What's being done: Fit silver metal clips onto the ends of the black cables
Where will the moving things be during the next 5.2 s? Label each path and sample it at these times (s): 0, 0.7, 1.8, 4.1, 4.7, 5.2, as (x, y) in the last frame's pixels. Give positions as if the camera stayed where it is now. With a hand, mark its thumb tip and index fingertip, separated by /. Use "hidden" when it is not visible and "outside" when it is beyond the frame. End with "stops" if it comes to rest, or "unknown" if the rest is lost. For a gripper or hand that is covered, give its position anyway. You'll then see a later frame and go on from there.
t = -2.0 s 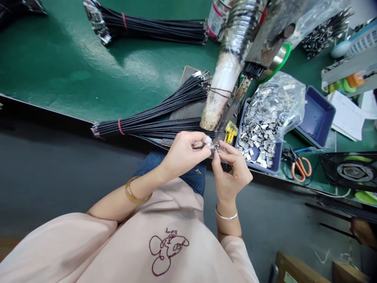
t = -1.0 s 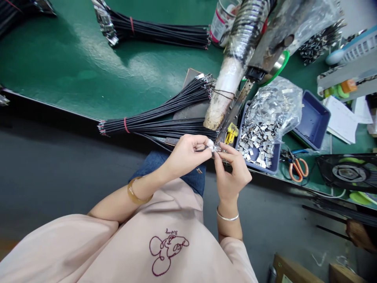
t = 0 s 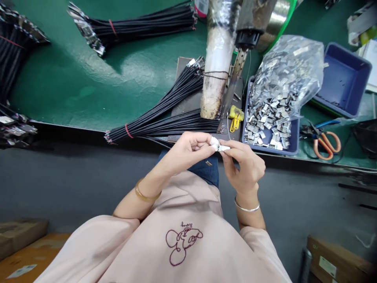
black cable: (161, 144) (158, 144) (160, 141) (173, 146) stops
silver metal clip: (223, 148) (222, 141) (220, 133) (221, 158) stops
left hand: (220, 148)/(216, 153) (211, 150)/(213, 156) (217, 137)/(213, 144) unknown
right hand: (222, 152)/(222, 152) (218, 152)/(219, 148) (223, 141)/(222, 141) unknown

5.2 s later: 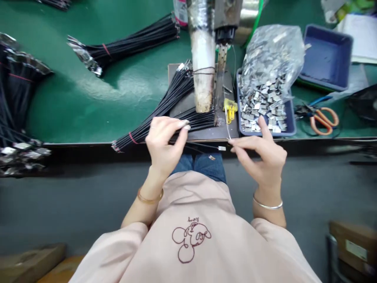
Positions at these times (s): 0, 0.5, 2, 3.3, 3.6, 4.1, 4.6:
silver metal clip: hidden (261, 121) (217, 136) (216, 132) (216, 130) (216, 128) (215, 124)
left hand: (175, 133)/(175, 124) (201, 134)/(205, 132) (215, 141)/(216, 142) (215, 133)/(216, 138) (214, 132)/(214, 138) (214, 131)/(213, 136) (216, 126)/(212, 130)
right hand: (236, 148)/(231, 151) (264, 120)/(264, 124) (221, 139)/(219, 141) (220, 141)/(219, 142) (220, 141)/(218, 142) (221, 137)/(220, 136) (219, 133)/(217, 133)

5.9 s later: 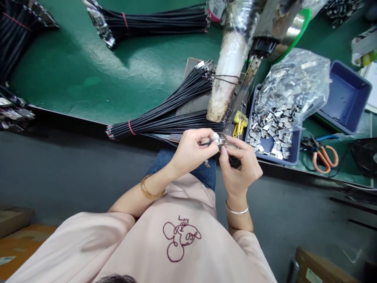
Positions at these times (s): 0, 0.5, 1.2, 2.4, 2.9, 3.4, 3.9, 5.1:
silver metal clip: (221, 141) (222, 156) (223, 148) (223, 138) (224, 140) (203, 166) (203, 166) hidden
silver metal clip: hidden hidden hidden hidden hidden hidden (275, 148) (223, 147)
left hand: (218, 144)/(216, 149) (221, 158)/(214, 166) (218, 155)/(218, 158) (220, 140)/(217, 144) (219, 145)/(217, 150) (208, 147)/(208, 150) (210, 143)/(211, 144) (219, 154)/(220, 156)
right hand: (222, 149)/(224, 151) (228, 149)/(230, 152) (224, 152)/(225, 156) (225, 148)/(225, 151) (230, 150)/(231, 152) (284, 140)/(285, 144) (279, 141)/(282, 145) (226, 153)/(223, 152)

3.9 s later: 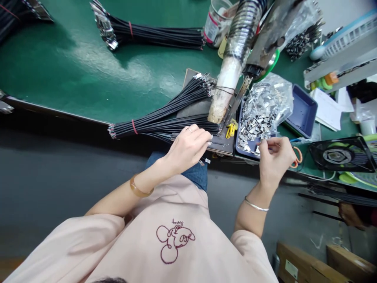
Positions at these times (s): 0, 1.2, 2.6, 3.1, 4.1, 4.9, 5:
silver metal clip: (260, 147) (221, 146) (220, 146) (222, 140) stops
left hand: (210, 142)/(209, 143) (217, 152)/(218, 153) (218, 147)/(215, 149) (216, 142)/(214, 148) (217, 139)/(215, 143) stops
right hand: (263, 141)/(265, 144) (223, 151)/(221, 150) (224, 153)/(224, 152) (217, 152)/(218, 152) (221, 141)/(221, 141) (222, 146)/(221, 146) (223, 144)/(221, 145)

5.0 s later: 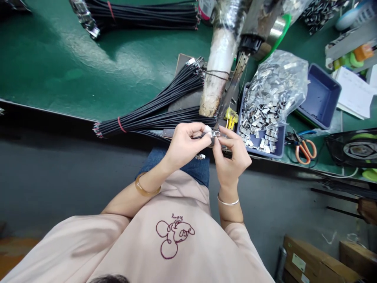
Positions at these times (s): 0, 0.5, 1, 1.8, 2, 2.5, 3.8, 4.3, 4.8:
silver metal clip: (215, 134) (217, 139) (215, 147) (218, 140) (215, 137) (216, 132) (213, 164) (198, 156) hidden
black cable: hidden hidden hidden hidden hidden hidden hidden (152, 126) (154, 138)
left hand: (213, 137)/(211, 141) (209, 142)/(209, 147) (209, 151)/(208, 155) (217, 143)/(210, 149) (217, 141)/(209, 146) (215, 135)/(210, 138) (209, 163)/(207, 168) (201, 126)/(201, 130) (208, 169)/(209, 175)
right hand: (218, 140)/(215, 141) (220, 145)/(221, 146) (221, 145)/(222, 147) (220, 146)/(219, 145) (218, 144)/(218, 146) (217, 140)/(217, 143) (297, 160)/(292, 161) (256, 137)/(258, 140) (257, 139)/(259, 141)

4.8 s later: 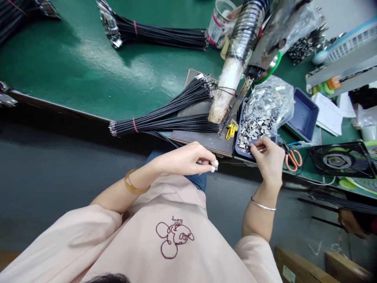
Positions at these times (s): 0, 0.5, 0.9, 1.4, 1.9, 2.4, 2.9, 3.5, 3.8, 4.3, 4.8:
silver metal clip: (252, 145) (226, 142) (220, 144) (221, 141) (222, 141) (221, 139) (222, 134) (221, 136) (221, 140) (220, 149) (222, 146)
left hand: (213, 169)/(214, 174) (218, 147)/(214, 148) (219, 149)/(218, 151) (217, 146)/(214, 153) (217, 142)/(214, 148) (216, 142)/(217, 146) (217, 137)/(218, 141) (216, 139)/(215, 144) (217, 142)/(216, 147) (212, 153)/(214, 155) (214, 150)/(212, 154)
right hand: (254, 146)/(255, 148) (230, 146)/(229, 148) (222, 148)/(220, 147) (225, 150)/(222, 147) (224, 150)/(224, 149) (222, 148)/(221, 148) (222, 144)/(220, 145) (220, 145)/(221, 145) (221, 149)/(221, 150) (226, 146)/(227, 148) (224, 150)/(224, 146)

